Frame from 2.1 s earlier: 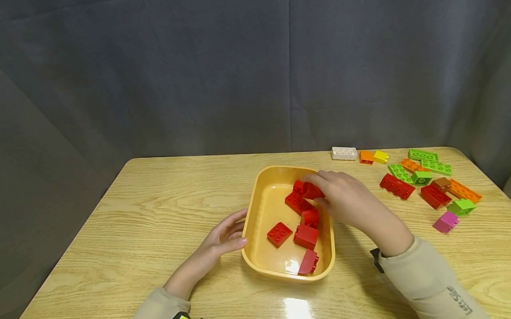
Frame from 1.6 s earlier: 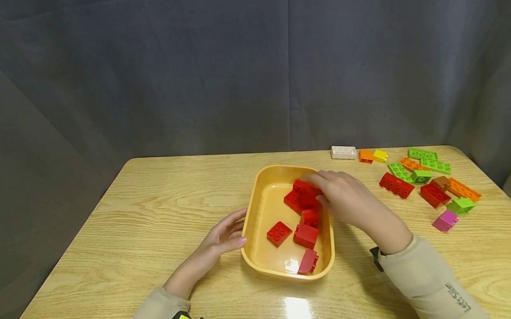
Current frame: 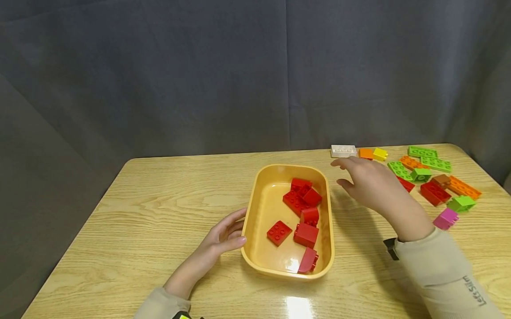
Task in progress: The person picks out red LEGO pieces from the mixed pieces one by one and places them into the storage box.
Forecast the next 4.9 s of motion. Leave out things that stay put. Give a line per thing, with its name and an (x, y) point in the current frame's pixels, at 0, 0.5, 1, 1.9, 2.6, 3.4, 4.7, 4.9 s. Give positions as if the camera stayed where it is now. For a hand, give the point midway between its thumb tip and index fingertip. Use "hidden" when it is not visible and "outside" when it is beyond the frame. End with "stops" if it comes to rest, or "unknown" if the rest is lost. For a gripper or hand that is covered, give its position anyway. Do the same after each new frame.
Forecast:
long red LEGO brick: (404, 184) (404, 184) (404, 184) (404, 184) (404, 184) (388, 180) (384, 185) (382, 184)
right hand: (331, 175) (341, 172) (352, 172) (363, 173) (375, 174) (378, 179) (381, 188) (379, 187)

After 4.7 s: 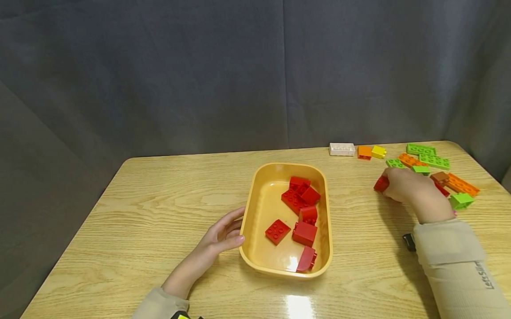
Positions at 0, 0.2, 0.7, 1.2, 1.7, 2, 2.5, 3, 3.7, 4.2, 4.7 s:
long red LEGO brick: (382, 183) (381, 183) (375, 179) (367, 173) (359, 172) (354, 172) (344, 172) (335, 171) (323, 171) (311, 176) (304, 186)
right hand: (380, 186) (377, 186) (368, 182) (362, 178) (355, 177) (351, 177) (342, 177) (333, 174) (321, 173) (309, 178) (302, 186)

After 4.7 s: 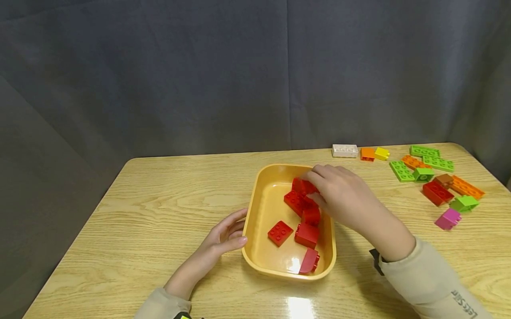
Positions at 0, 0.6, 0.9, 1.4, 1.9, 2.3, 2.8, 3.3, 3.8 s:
long red LEGO brick: (307, 188) (296, 202) (295, 204) (278, 215) stops
right hand: (305, 187) (299, 200) (297, 202) (297, 199) (305, 191) (318, 183) (330, 175) (350, 166) (369, 163)

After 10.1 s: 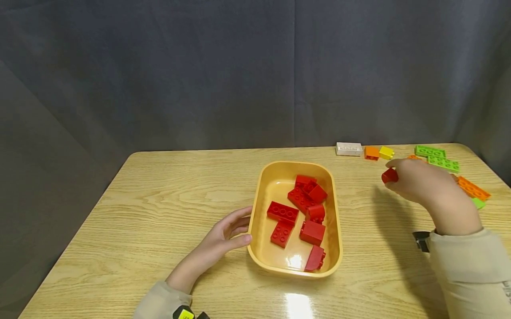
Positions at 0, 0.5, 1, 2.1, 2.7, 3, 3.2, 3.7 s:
long red LEGO brick: (390, 177) (379, 178) (364, 179) (330, 194) (308, 206) (299, 213) (295, 216) hidden
right hand: (381, 177) (370, 180) (357, 179) (320, 194) (300, 204) (294, 211) (291, 215) unknown

